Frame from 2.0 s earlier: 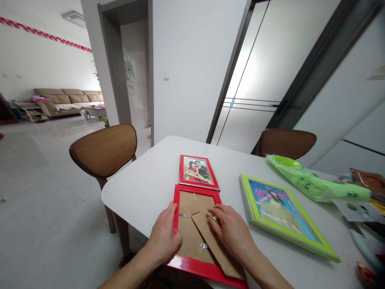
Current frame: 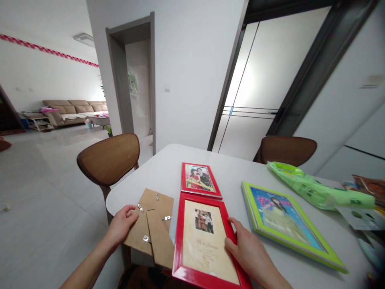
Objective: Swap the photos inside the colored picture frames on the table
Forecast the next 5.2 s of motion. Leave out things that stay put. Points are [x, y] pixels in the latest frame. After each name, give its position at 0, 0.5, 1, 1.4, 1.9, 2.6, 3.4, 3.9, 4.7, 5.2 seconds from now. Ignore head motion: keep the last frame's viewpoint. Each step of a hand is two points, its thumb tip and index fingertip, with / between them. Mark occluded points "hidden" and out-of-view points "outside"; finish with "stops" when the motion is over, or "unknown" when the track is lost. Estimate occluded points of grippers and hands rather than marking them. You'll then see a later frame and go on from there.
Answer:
large red picture frame: [207, 239] [213, 234] [209, 231] [208, 234] [208, 233] [208, 233] [208, 233] [206, 233] stops
large brown backing board: [152, 225] [146, 217] [146, 217] [146, 217] [146, 217] [146, 217] [146, 217] [150, 219] [178, 218] [204, 228]
purple wedding photo with cream back: [206, 239] [213, 235] [173, 220] [176, 227] [178, 222] [218, 238] [209, 236] [205, 233] [205, 233] hidden
left hand: [140, 213]/[139, 211] [219, 280]/[217, 238] [159, 231]/[158, 207] [155, 237]/[156, 217] [170, 252]/[184, 224] [190, 251]/[191, 224] [194, 263]/[199, 244] [147, 248]/[162, 222] [172, 252]/[170, 227] [202, 269]/[199, 249]
right hand: [231, 236]/[228, 218] [233, 226]/[239, 211] [233, 229]/[231, 215] [227, 227]/[225, 216] [189, 214]/[183, 209] [232, 222]/[223, 211] [220, 216]/[222, 219] [219, 217]/[221, 217] [194, 248]/[187, 227] [223, 265]/[216, 245]

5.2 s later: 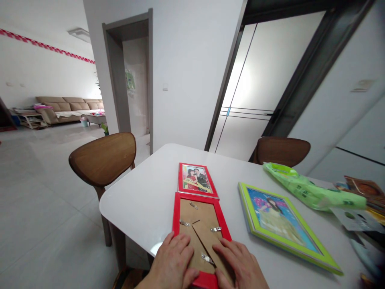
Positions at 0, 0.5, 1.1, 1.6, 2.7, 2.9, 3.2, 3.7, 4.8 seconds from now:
large red picture frame: [202, 233] [202, 236] [200, 234] [201, 235] [198, 237] [198, 237] [198, 237] [201, 236] [289, 213]
left hand: [199, 275]/[195, 253] outside/[191, 267] outside/[200, 261] outside/[205, 265] outside/[188, 274] outside/[189, 274] outside/[188, 274] [193, 284]/[193, 270] [271, 229]/[269, 209]
right hand: [219, 270]/[212, 249] [221, 230]/[213, 226] [217, 265]/[207, 251] [216, 269]/[205, 264] [183, 219]/[183, 226] [181, 223]/[181, 230] [193, 206]/[193, 209] [206, 202]/[205, 206] [314, 211]/[310, 214]

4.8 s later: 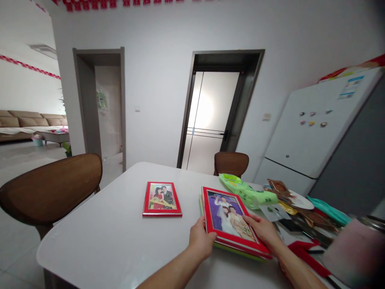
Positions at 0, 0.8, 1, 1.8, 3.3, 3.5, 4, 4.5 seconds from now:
small red picture frame: [162, 198] [162, 198] [162, 206] [147, 225] [154, 263] [155, 263] [156, 263] [158, 262]
small brown backing board: hidden hidden hidden [152, 231] [155, 261] stops
photo of couple in red dress and dark suit: [162, 197] [162, 197] [162, 205] hidden hidden hidden hidden hidden
left hand: [216, 235]/[215, 218] [165, 251]/[166, 226] [169, 237]/[165, 216] [131, 265]/[125, 240] outside outside outside outside
right hand: [244, 213]/[243, 216] [177, 244]/[177, 228] [175, 236]/[176, 223] [162, 245]/[163, 226] [140, 245]/[140, 249] [143, 240]/[142, 244] [174, 249]/[168, 252] [164, 233]/[161, 232]

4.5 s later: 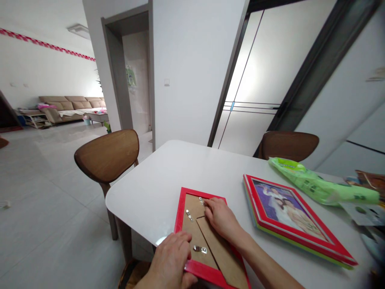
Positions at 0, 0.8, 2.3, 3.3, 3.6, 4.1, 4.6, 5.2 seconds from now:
small brown backing board: [205, 231] [208, 227] [149, 217] [149, 217] [149, 217] [149, 217] [149, 217] [154, 216]
photo of couple in red dress and dark suit: hidden hidden [183, 214] [172, 219] [185, 203] [214, 231] [209, 229] [208, 229]
left hand: [190, 281]/[193, 256] [195, 249]/[194, 224] [178, 221]/[180, 198] [178, 249]/[187, 222] [176, 211]/[178, 198] [192, 260]/[194, 229] [196, 266]/[199, 241] [138, 238]/[147, 221]
right hand: [208, 208]/[204, 206] [215, 230]/[208, 215] [228, 217]/[230, 203] [184, 210]/[180, 206] [198, 205]/[192, 200] [225, 217]/[216, 204] [218, 212]/[219, 212] [156, 243]/[159, 223]

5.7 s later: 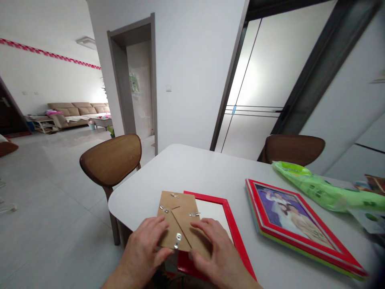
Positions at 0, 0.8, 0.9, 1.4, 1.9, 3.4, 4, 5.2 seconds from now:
small red picture frame: [211, 234] [210, 231] [210, 232] [211, 231] [209, 231] [209, 232] [209, 233] [254, 221]
small brown backing board: [179, 222] [210, 230] [210, 230] [210, 230] [210, 230] [210, 230] [210, 230] hidden
left hand: [168, 244]/[169, 225] [207, 280]/[202, 255] [207, 284]/[201, 256] [206, 277]/[200, 256] [204, 279]/[197, 257] [201, 277]/[194, 256] [200, 279]/[194, 256] [268, 242]/[248, 219]
right hand: [195, 250]/[190, 226] [228, 236]/[223, 228] [228, 227]/[224, 224] [228, 227]/[225, 230] [215, 268]/[204, 260] [190, 215]/[189, 221] [201, 199]/[202, 202] [249, 225]/[237, 220]

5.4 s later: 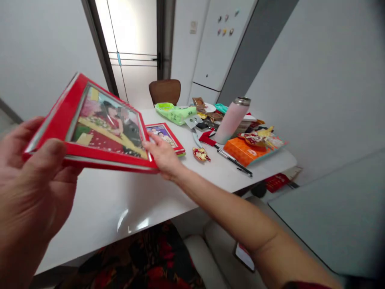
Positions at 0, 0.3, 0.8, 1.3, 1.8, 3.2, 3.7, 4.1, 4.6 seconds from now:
large red picture frame: [164, 138] [164, 138] [158, 146] [102, 157] [57, 161] [54, 159] stops
small red picture frame: [99, 124] [159, 130] [156, 134] [96, 145] [48, 152] [46, 168] [93, 208] [93, 225] [93, 223]
small brown backing board: hidden hidden hidden hidden hidden hidden [90, 209] [90, 225] [90, 224]
photo of couple in red dress and dark suit: [109, 122] [158, 127] [156, 133] [95, 142] [46, 149] [45, 166] hidden hidden hidden
lime green picture frame: [177, 154] [177, 154] [161, 154] [99, 168] [51, 181] hidden [67, 180] stops
left hand: [93, 135]/[70, 115] [144, 141]/[136, 133] [150, 149]/[143, 143] [80, 163]/[77, 156] [6, 169]/outside [33, 186]/[53, 184] unknown
right hand: [142, 141]/[141, 132] [174, 128]/[172, 123] [170, 134]/[170, 134] [114, 143]/[116, 143] [79, 143]/[88, 132] [54, 192]/[52, 187] [102, 165]/[109, 155] [111, 196]/[108, 180] [115, 199]/[111, 194]

